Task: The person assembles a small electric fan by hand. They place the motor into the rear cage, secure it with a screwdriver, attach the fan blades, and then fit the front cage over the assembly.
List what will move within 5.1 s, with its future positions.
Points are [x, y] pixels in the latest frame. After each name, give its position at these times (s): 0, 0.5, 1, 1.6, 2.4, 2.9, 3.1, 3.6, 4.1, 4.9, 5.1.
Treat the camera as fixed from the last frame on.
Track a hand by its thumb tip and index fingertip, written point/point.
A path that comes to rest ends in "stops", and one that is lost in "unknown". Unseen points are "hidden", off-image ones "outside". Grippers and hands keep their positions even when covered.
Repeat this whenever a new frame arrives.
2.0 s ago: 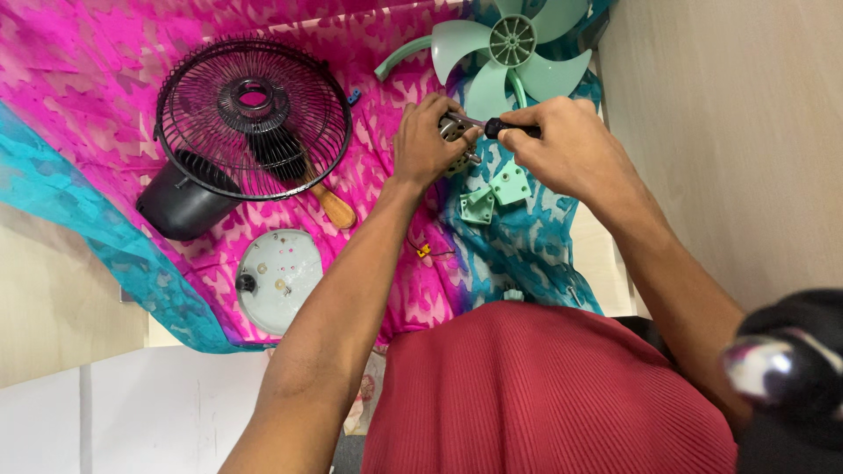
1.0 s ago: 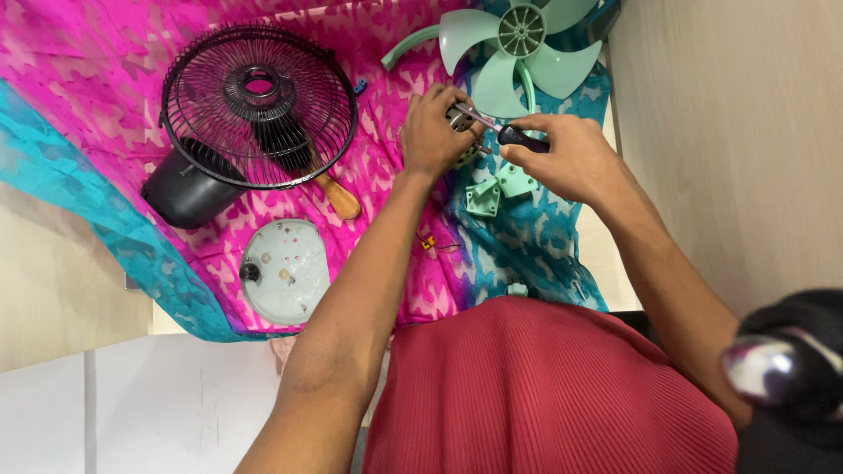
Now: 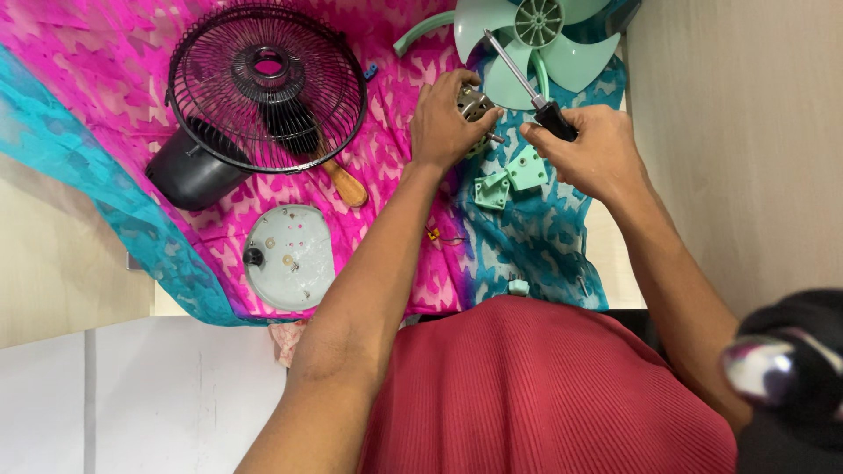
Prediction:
black-handled screwdriver: [537, 100] [552, 113] [557, 134] [560, 144] [533, 186] stops
metal fan motor with wires: [474, 112] [435, 114] [423, 113] [422, 146] stops
left hand: [498, 114]/[472, 82] [425, 84]/[417, 81] [423, 137]/[392, 111] [416, 181]/[410, 168] [373, 260]/[367, 248] [323, 312]/[305, 301] [352, 318]/[346, 298] [363, 312]/[361, 301] [395, 261]/[382, 242] [401, 252]/[393, 250] [414, 278]/[399, 251]
right hand: [525, 128]/[545, 155] [540, 137]/[557, 159] [549, 160]/[572, 167] [547, 159]/[574, 169] [552, 154]/[574, 129] [347, 281]/[328, 268] [357, 302]/[345, 286] [404, 273]/[395, 256] [409, 252]/[402, 241] [539, 202]/[527, 189] [526, 232]/[522, 230]

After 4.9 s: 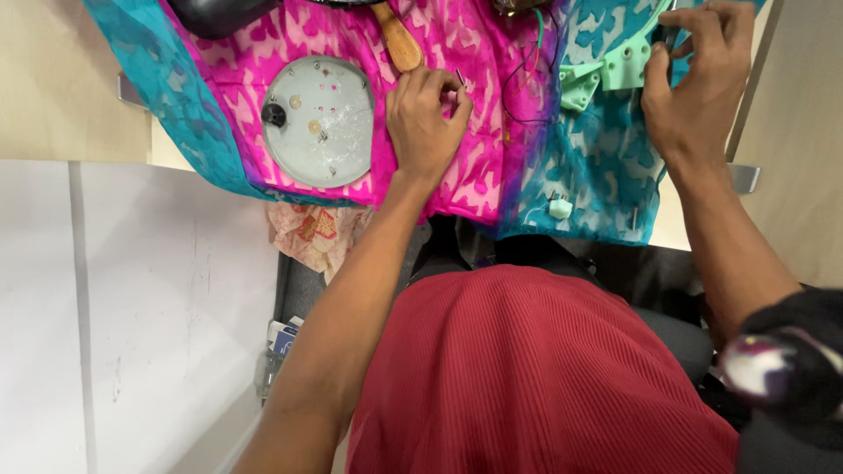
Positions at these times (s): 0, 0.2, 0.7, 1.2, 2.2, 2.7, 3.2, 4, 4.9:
left hand: [461, 92]/[453, 88] [466, 130]/[461, 90] [443, 147]/[413, 101] [457, 144]/[446, 110] [501, 127]/[487, 119] [446, 90]/[437, 73] [434, 103]/[422, 68] outside outside
right hand: [667, 62]/[664, 37] [630, 102]/[631, 96] [644, 139]/[635, 127] [685, 143]/[667, 119] [522, 153]/[521, 135] [509, 119]/[516, 107] [513, 103]/[519, 91] [572, 68]/[578, 60] outside

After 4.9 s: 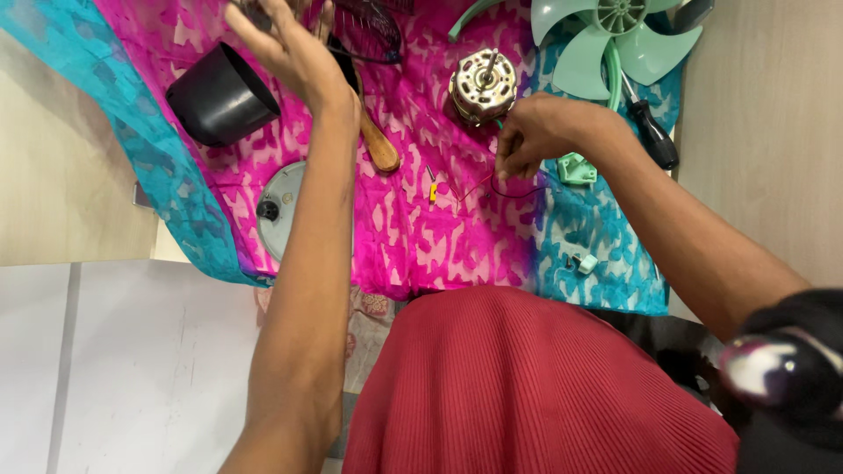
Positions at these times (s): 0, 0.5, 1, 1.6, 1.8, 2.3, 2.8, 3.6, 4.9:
black wire rear fan cage with metal hub: [336, 21] [348, 22] [367, 24] [485, 76] [493, 85] stops
black wire front fan cage: [356, 24] [355, 55] stops
small metal screw: hidden hidden [525, 140] [545, 141] hidden hidden hidden [510, 96] [496, 104]
left hand: [279, 1]/[280, 9] outside [356, 13]/[357, 4] [459, 144]/[481, 130] [467, 165]/[489, 148] [469, 187]/[487, 167] [422, 116]/[385, 114] [439, 132]/[438, 124] [445, 135]/[442, 127]
right hand: [504, 173]/[504, 169] [508, 169]/[511, 167] [531, 150]/[532, 147] [559, 154]/[560, 152] [568, 168]/[569, 167] [634, 105]/[633, 95] [584, 54]/[584, 41] [522, 96]/[515, 85] [504, 106]/[508, 92]

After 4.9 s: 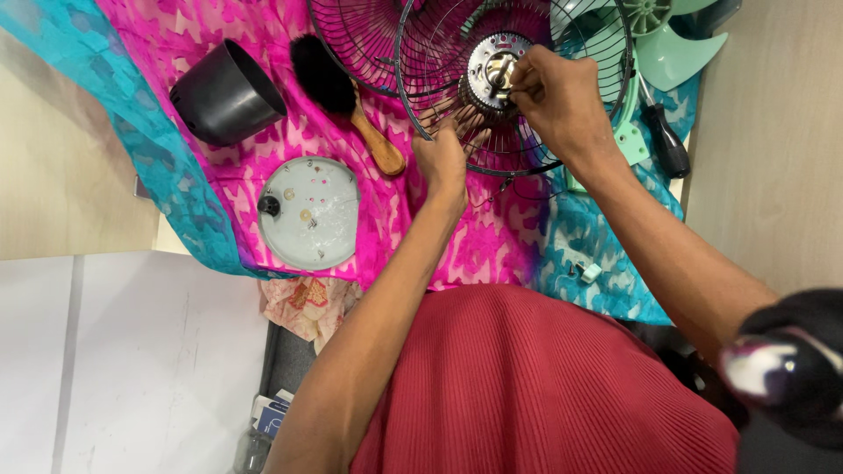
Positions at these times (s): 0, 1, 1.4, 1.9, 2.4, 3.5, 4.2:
black wire rear fan cage with metal hub: [507, 71] [511, 67] [503, 71] [496, 88] [498, 86] [505, 76] [507, 74]
small metal screw: [506, 90] [503, 83] [545, 55] [536, 72] [488, 92] hidden hidden
left hand: [451, 120]/[449, 113] [458, 121]/[459, 110] [447, 125]/[450, 116] [439, 141]/[440, 123] [439, 137]/[446, 126] [453, 135]/[451, 129] [454, 130]/[449, 126]
right hand: [514, 91]/[519, 77] [511, 87]/[505, 76] [562, 55]/[555, 46] [558, 72]/[548, 61] [498, 91]/[495, 79] [490, 102]/[480, 91] [500, 89]/[496, 76]

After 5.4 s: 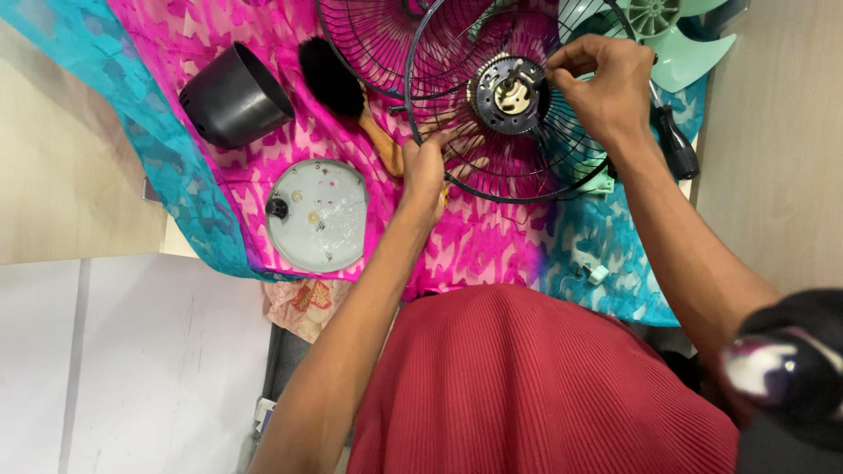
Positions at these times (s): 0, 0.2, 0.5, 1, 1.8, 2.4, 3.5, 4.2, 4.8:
black-handled screwdriver: [669, 129] [669, 129] [669, 129] [669, 129] [669, 129] [669, 129] [669, 127] [652, 85] outside
black wire rear fan cage with metal hub: [514, 92] [503, 94] [503, 93] [506, 88] [504, 86] [500, 87] [514, 79] [506, 75] [503, 74]
small metal screw: [541, 76] [538, 76] [539, 74] [533, 77] [530, 72] [517, 86] hidden hidden hidden
left hand: [444, 132]/[455, 117] [436, 141]/[439, 125] [440, 141]/[441, 127] [445, 137]/[448, 124] [443, 137]/[447, 125] [439, 134]/[447, 123] [527, 98]/[490, 32] [521, 86]/[508, 61] [518, 87]/[510, 60]
right hand: [562, 70]/[556, 60] [560, 75]/[553, 64] [558, 70]/[550, 61] [550, 68]/[540, 59] [541, 71]/[533, 58] [520, 79]/[529, 76] [662, 155]/[675, 151] outside outside

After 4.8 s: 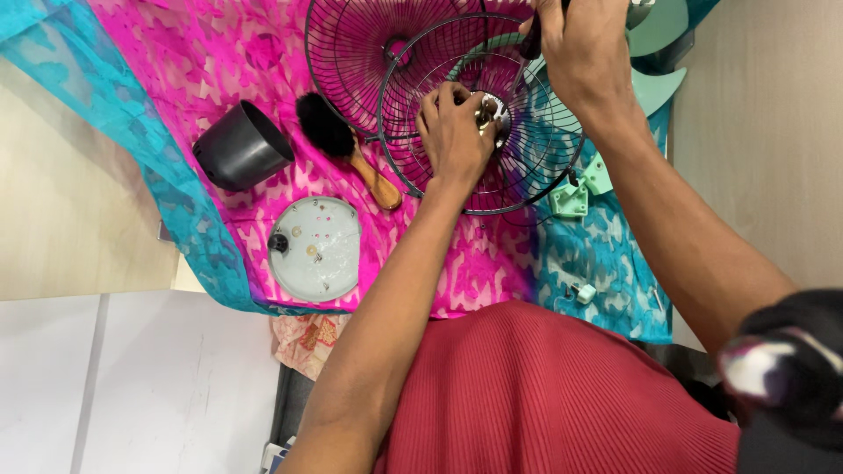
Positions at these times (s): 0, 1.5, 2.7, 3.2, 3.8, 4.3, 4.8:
black-handled screwdriver: [531, 42] outside [567, 7] [564, 11] [542, 23] [498, 41] outside
right hand: outside/[535, 1] [504, 22]/outside [530, 35]/outside [530, 33]/outside [515, 44]/outside [483, 61]/outside outside

